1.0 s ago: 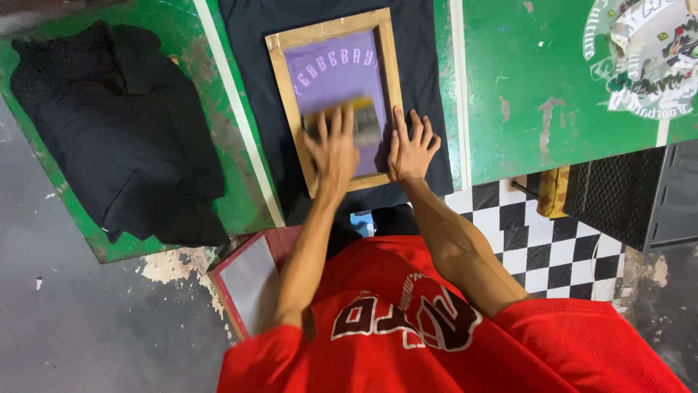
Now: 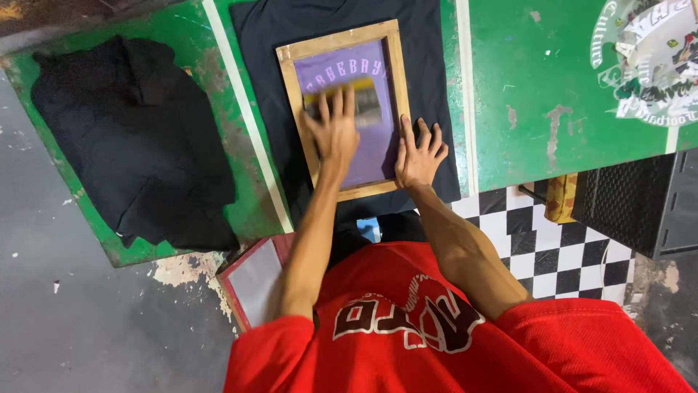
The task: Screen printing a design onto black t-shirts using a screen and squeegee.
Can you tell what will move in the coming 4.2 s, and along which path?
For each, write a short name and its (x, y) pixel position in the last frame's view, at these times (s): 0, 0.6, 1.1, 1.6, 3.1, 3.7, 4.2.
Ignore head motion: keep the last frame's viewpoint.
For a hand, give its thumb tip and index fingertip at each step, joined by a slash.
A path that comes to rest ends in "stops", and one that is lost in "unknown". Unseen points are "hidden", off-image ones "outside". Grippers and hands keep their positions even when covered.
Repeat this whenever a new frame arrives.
squeegee with yellow blade: (342, 106) (355, 183) (340, 76) (358, 186) (337, 80) (333, 73) (333, 73)
left hand: (346, 126)/(349, 89) (359, 195)/(360, 162) (343, 95)/(347, 61) (361, 194)/(363, 166) (336, 100)/(342, 64) (353, 184)/(341, 170) (341, 185)/(339, 171)
right hand: (401, 140)/(402, 117) (400, 142)/(402, 118) (399, 143)/(401, 118) (398, 143)/(399, 119) (397, 147)/(399, 123) (394, 135)/(395, 112) (379, 188)/(386, 160)

